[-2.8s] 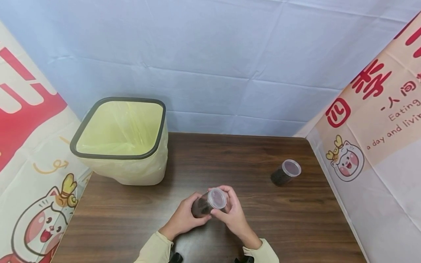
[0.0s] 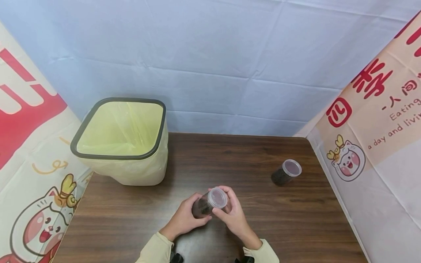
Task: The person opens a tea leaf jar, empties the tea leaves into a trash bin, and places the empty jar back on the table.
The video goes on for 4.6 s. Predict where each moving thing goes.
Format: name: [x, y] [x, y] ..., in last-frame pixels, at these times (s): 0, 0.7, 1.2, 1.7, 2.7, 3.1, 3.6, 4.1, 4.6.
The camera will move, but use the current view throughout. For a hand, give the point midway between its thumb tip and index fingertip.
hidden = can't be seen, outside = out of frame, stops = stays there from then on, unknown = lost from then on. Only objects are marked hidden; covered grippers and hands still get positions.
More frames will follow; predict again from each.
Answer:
clear plastic tea jar: [204, 205] [204, 206] [204, 206] [204, 206] [204, 205] [204, 205] [199, 204] [193, 204] [187, 202]
round translucent jar lid: [218, 197] [218, 198] [218, 198] [217, 198] [219, 197] [224, 192] [231, 190] [237, 189] [247, 186]
left hand: [214, 209] [215, 210] [215, 209] [214, 209] [214, 210] [212, 209] [207, 209] [202, 209] [194, 209]
right hand: [219, 198] [220, 197] [221, 200] [220, 199] [222, 196] [228, 190] [235, 188] [241, 188] [252, 185]

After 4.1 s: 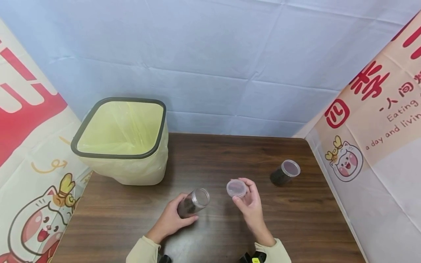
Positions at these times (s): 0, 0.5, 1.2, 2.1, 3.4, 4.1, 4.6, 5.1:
clear plastic tea jar: [193, 203] [187, 201] [178, 203] [168, 202] [151, 198] [138, 195] [130, 193] [124, 190]
round translucent jar lid: [237, 188] [246, 186] [243, 193] [241, 203] [240, 208] stops
left hand: [201, 209] [193, 208] [185, 207] [176, 205] [158, 200] [146, 197] [139, 194] [131, 192]
right hand: [241, 188] [251, 185] [247, 193] [243, 203] [242, 207] [246, 193] [241, 185] [237, 179]

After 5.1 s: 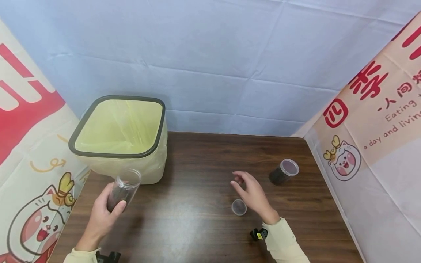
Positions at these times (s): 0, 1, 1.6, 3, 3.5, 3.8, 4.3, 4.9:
clear plastic tea jar: [124, 190] [106, 185] [98, 179] [95, 177] [95, 177] [96, 177] [87, 170] [68, 152]
left hand: [131, 192] [111, 187] [104, 182] [101, 180] [100, 181] [101, 182] [93, 174] [74, 157]
right hand: [237, 178] [220, 159] [208, 144] [166, 147] [159, 149] stops

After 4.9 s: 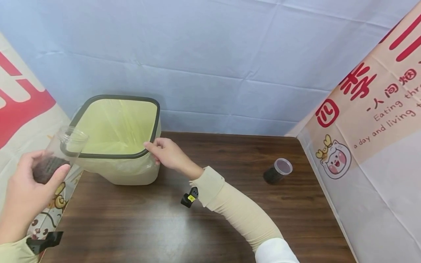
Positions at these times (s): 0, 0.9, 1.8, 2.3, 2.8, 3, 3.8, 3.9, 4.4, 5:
clear plastic tea jar: [59, 155] [53, 138] [66, 132] [72, 132] [73, 132] [74, 132] [76, 133] [77, 133] stops
left hand: [65, 160] [56, 143] [69, 134] [72, 135] [70, 134] [72, 134] [69, 134] [68, 135] [68, 132] [67, 130]

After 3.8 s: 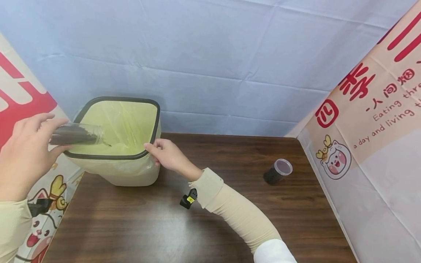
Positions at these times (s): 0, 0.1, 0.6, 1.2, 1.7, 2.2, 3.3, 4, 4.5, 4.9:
clear plastic tea jar: [76, 134] [77, 134] [77, 135] [80, 135] [81, 136] [77, 137] [76, 136] [77, 129] [73, 124] [73, 122]
left hand: [69, 136] [68, 136] [68, 133] [67, 131] [68, 130] [65, 129] [62, 130] [68, 126] [62, 123] [61, 121]

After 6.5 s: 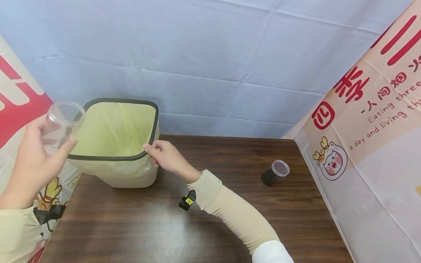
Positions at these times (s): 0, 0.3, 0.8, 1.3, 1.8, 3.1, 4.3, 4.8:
clear plastic tea jar: [63, 126] [61, 131] [68, 148] [65, 163] [72, 174] [95, 192] [141, 199] [152, 199]
left hand: [71, 130] [76, 141] [83, 151] [82, 162] [86, 174] [110, 193] [153, 199] [164, 199]
right hand: [153, 152] [153, 152] [154, 153] [154, 153] [154, 152] [159, 151] [201, 147] [221, 144]

